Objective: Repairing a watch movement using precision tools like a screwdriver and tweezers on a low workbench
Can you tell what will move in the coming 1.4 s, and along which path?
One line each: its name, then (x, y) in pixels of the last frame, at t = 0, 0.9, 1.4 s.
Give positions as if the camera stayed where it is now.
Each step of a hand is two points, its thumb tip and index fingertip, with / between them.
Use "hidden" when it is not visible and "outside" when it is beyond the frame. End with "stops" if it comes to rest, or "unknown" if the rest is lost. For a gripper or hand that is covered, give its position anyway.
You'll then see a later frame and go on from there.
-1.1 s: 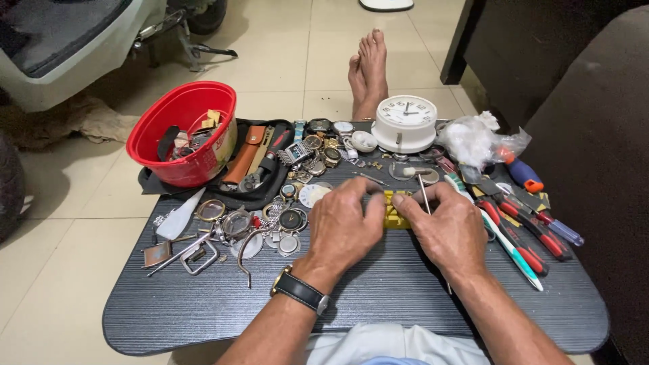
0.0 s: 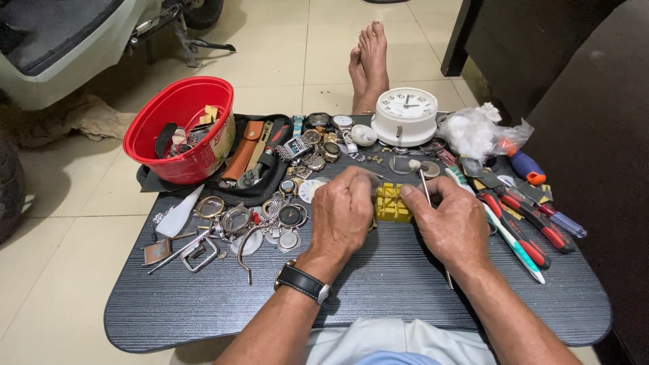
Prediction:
left hand: (359, 175)/(374, 177) (376, 194)/(378, 179) (354, 174)/(351, 161)

